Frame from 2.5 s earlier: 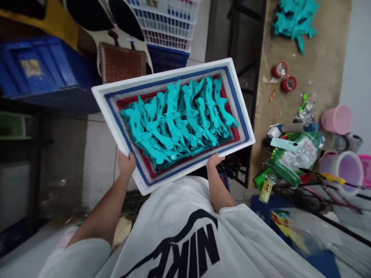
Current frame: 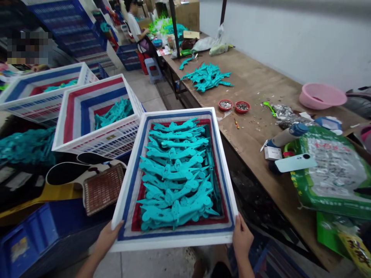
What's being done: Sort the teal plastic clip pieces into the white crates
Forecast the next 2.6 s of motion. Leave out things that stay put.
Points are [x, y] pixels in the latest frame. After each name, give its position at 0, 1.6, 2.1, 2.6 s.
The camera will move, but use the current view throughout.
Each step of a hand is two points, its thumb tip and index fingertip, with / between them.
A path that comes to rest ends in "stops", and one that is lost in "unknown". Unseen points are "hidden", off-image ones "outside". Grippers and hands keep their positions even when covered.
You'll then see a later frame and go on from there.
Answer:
white crate of neatly stacked teal clips: [176, 176] [180, 153] [183, 143] [192, 145]
left hand: [121, 219]/[120, 221] [141, 211]/[130, 219] [140, 218]/[127, 228] unknown
right hand: [237, 217]/[234, 215] [253, 178]/[247, 179] [249, 179]/[247, 180] [259, 166]/[256, 170]

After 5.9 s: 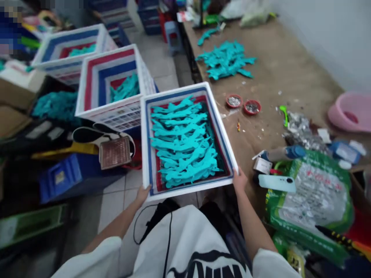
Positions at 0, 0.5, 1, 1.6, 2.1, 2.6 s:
white crate of neatly stacked teal clips: [185, 141] [180, 146] [179, 141] [192, 141] [181, 132] [161, 114]
left hand: [150, 185]/[151, 183] [106, 215]/[111, 215] [59, 215]/[60, 216] [66, 190]/[65, 193] [90, 129]/[95, 127] [114, 115]/[119, 113]
right hand: [234, 167]/[236, 167] [186, 198]/[196, 189] [168, 195]/[174, 192] [160, 199]/[163, 200] [165, 161]/[168, 171] [146, 111]/[155, 110]

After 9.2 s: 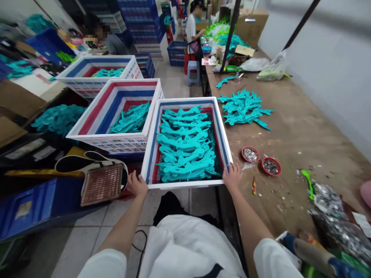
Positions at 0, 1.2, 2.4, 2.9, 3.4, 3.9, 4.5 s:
white crate of neatly stacked teal clips: [187, 143] [189, 96] [186, 94] [186, 93] [184, 90] [184, 91] [185, 87]
left hand: [140, 175]/[135, 171] [168, 117]/[167, 118] [165, 116]/[164, 117] [166, 115]/[165, 116] [166, 115]/[164, 116] [166, 115]/[165, 118] [174, 105]/[172, 109]
right hand: [225, 168]/[226, 165] [217, 106]/[218, 105] [211, 106]/[213, 106] [212, 107]/[213, 108] [213, 109]/[214, 110] [214, 109]/[215, 109] [193, 101]/[193, 103]

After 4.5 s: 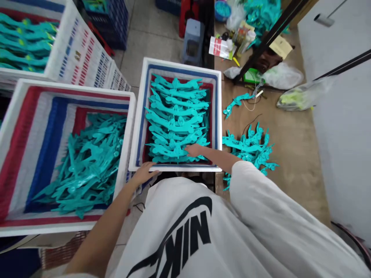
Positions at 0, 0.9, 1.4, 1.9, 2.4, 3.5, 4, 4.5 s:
teal plastic clip piece: hidden [111, 124] [95, 117] [66, 119] hidden hidden hidden hidden
teal plastic clip piece: hidden hidden hidden [117, 161] [243, 134] hidden hidden hidden
teal plastic clip piece: hidden hidden hidden hidden hidden [165, 150] [161, 134] [83, 159]
teal plastic clip piece: hidden hidden hidden hidden hidden [188, 149] [195, 151] hidden
left hand: [157, 170]/[156, 165] [145, 162]/[131, 145] [118, 159]/[125, 145] unknown
right hand: [187, 155]/[186, 153] [132, 170]/[139, 154] [125, 162]/[130, 154] [106, 163]/[125, 161] [239, 147]/[238, 152] [182, 151]/[185, 147] [186, 169]/[196, 152] [201, 141]/[203, 134]

